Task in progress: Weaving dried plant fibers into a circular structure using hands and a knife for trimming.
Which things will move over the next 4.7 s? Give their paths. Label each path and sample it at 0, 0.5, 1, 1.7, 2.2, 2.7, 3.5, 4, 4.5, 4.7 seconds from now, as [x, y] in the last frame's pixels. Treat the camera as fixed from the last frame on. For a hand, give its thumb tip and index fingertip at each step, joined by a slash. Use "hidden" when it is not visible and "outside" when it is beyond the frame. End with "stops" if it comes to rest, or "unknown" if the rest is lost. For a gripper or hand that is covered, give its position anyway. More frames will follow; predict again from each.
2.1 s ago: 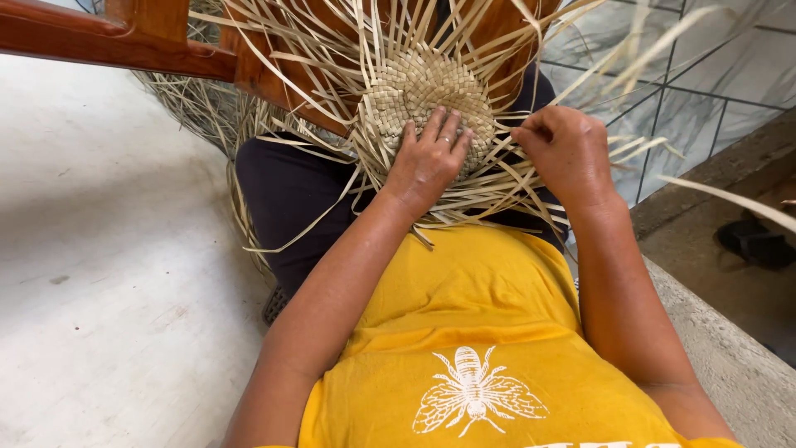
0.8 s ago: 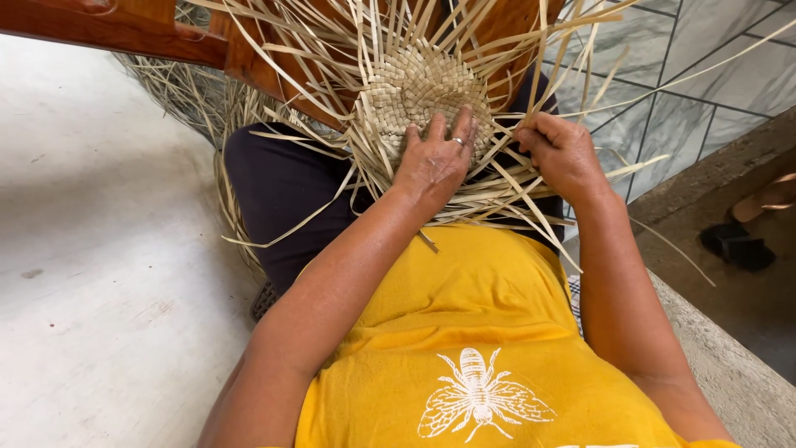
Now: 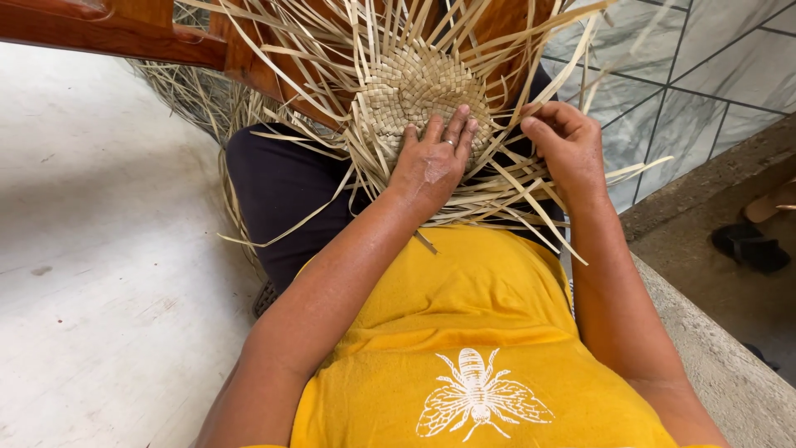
right hand: [526, 125]/[526, 118] [524, 152]/[524, 156] [549, 144]/[547, 143] [535, 132]/[546, 115] [525, 140]/[524, 137] [524, 130]/[520, 137] [528, 150]/[525, 156] [536, 139]/[531, 144] [526, 145]/[524, 150] [526, 146]/[526, 151]

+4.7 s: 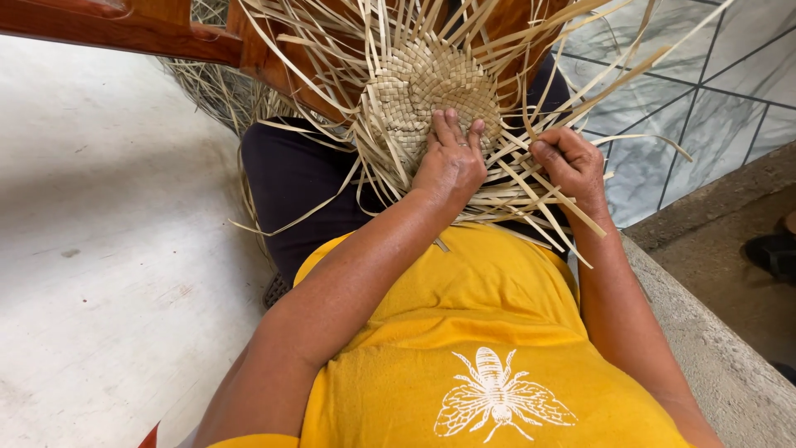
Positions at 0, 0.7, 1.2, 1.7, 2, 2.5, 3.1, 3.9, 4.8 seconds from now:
round woven straw piece with loose strands: [432, 103] [434, 105] [432, 104] [434, 104] [443, 105] [454, 116] [462, 117] [464, 111] [466, 81]
left hand: [451, 155]/[473, 120] [449, 160]/[476, 122] [450, 159]/[476, 122] [452, 156]/[478, 120] [454, 154]/[487, 120] [476, 190]/[511, 171] [362, 195]/[372, 172] [372, 190]/[379, 171] [385, 208]/[420, 134]
right hand: [535, 146]/[535, 151] [539, 149]/[538, 157] [541, 152]/[539, 158] [552, 148]/[549, 148] [564, 102]/[563, 96] [462, 112]/[463, 113] [492, 80]/[497, 85] [486, 106]/[487, 109] [481, 139]/[494, 121]

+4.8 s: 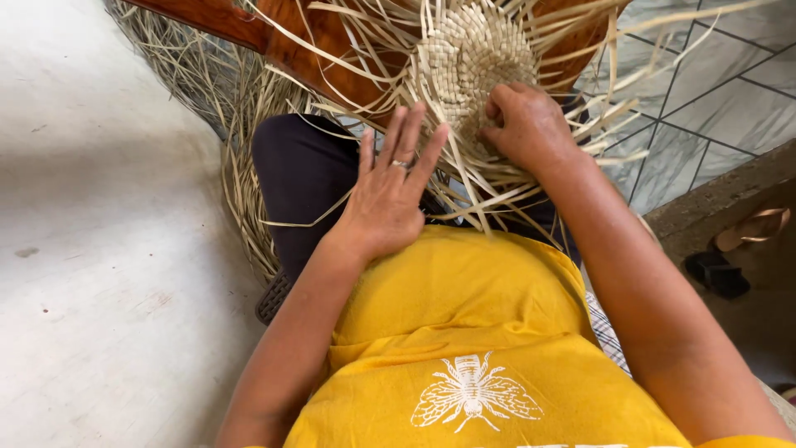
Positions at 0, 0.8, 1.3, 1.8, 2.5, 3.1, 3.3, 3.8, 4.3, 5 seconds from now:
round woven straw piece with loose strands: [475, 77] [469, 63] [466, 66] [456, 100] [458, 100] [467, 83] [464, 80] [465, 79] [473, 81] [472, 80]
left hand: [395, 199]/[441, 121] [464, 134]/[470, 127] [480, 110]/[472, 116] [435, 184]/[439, 175] [426, 179]/[425, 178] [424, 146]/[426, 139] [422, 144]/[424, 139] [434, 177]/[440, 145] [407, 64]/[402, 60] [413, 90]/[408, 80]
right hand: [487, 136]/[501, 118] [505, 213]/[491, 180] [501, 210]/[490, 192] [478, 144]/[472, 127] [466, 154]/[476, 120] [444, 112]/[446, 94] [424, 109]/[432, 85] [433, 99]/[440, 87] stops

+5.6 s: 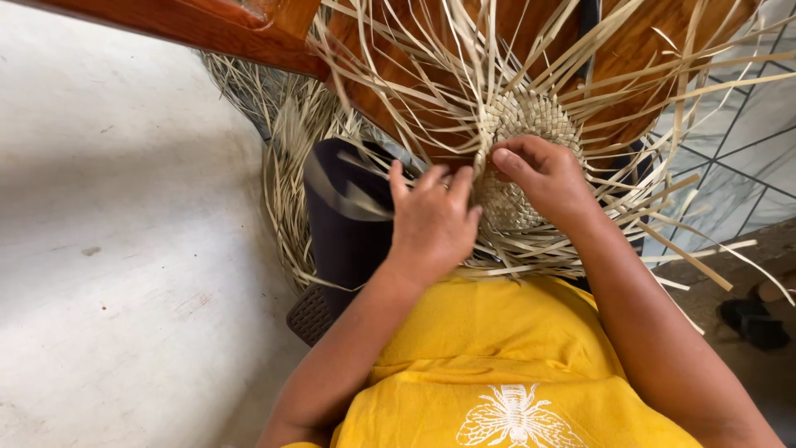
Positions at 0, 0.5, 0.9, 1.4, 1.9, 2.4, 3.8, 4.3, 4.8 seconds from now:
round woven straw piece with loose strands: [525, 159] [534, 157] [535, 159] [540, 155] [535, 168] [540, 170] [560, 171] stops
left hand: [476, 207]/[469, 173] [529, 242]/[508, 193] [482, 168]/[494, 161] [485, 145]/[477, 138] [468, 146]/[463, 139] [470, 160]/[472, 145] [513, 169]/[508, 147] [516, 159]/[506, 149] [500, 164]/[499, 153]
right hand: [499, 158]/[497, 152] [517, 172]/[516, 161] [509, 168]/[515, 151] [486, 161]/[499, 143] [499, 168]/[500, 150] [490, 214]/[480, 196] [505, 188]/[511, 182] [519, 176]/[523, 167] [510, 183]/[512, 171]

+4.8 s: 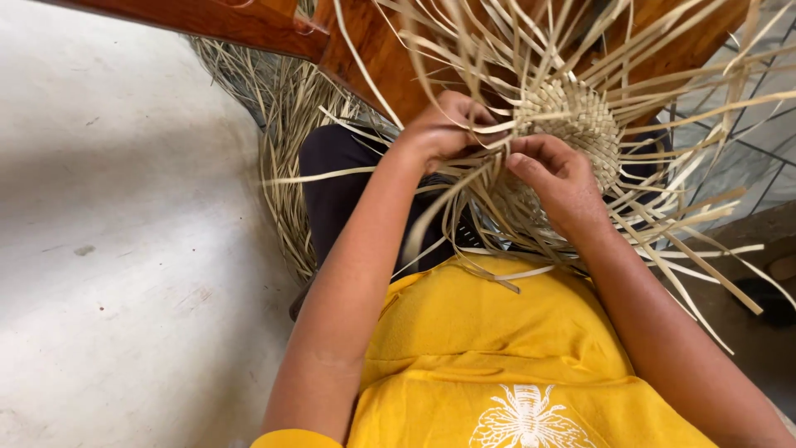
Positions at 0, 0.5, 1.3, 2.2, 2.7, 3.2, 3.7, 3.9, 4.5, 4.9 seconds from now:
round woven straw piece with loose strands: [557, 147] [552, 140] [545, 146] [543, 145] [547, 143] [539, 141] [540, 145] [542, 145] [535, 144] [531, 144]
left hand: [500, 144]/[499, 132] [472, 125]/[468, 108] [459, 115]/[472, 110] [459, 113]/[471, 111] [465, 111]/[474, 109] [464, 112]/[465, 98] [470, 141]/[518, 114] [474, 146]/[519, 101] [406, 163]/[420, 153] [425, 159]/[442, 145]
right hand: [511, 164]/[513, 151] [491, 196]/[486, 156] [492, 223]/[477, 171] [487, 218]/[479, 168] [529, 203]/[518, 158] [509, 196]/[498, 144] [584, 163]/[598, 124] [554, 176]/[580, 128] [536, 197]/[534, 184] [544, 198]/[540, 186]

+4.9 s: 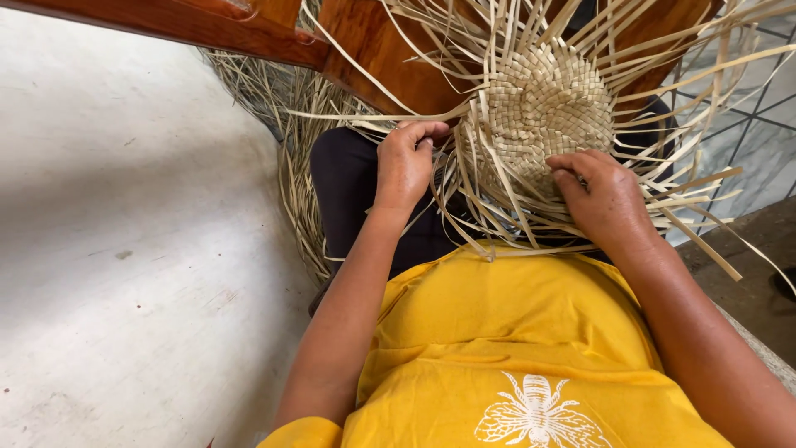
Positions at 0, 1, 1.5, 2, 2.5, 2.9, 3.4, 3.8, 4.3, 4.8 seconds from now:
round woven straw piece with loose strands: [540, 122] [535, 122] [535, 125] [539, 125] [536, 122] [532, 126] [510, 125] [512, 110] [509, 126] [541, 115]
left hand: [434, 145]/[450, 130] [450, 138]/[453, 125] [444, 152]/[459, 145] [449, 156]/[456, 148] [459, 165]/[456, 150] [454, 156]/[453, 143] [457, 153]/[448, 143] [454, 145]/[452, 134] [447, 157]/[443, 142] [448, 134]/[449, 104]
right hand: [557, 176]/[551, 165] [537, 161]/[538, 152] [549, 150]/[543, 143] [559, 144]/[553, 141] [545, 167]/[542, 150] [540, 172]/[543, 146] [641, 53]/[625, 50] outside outside outside

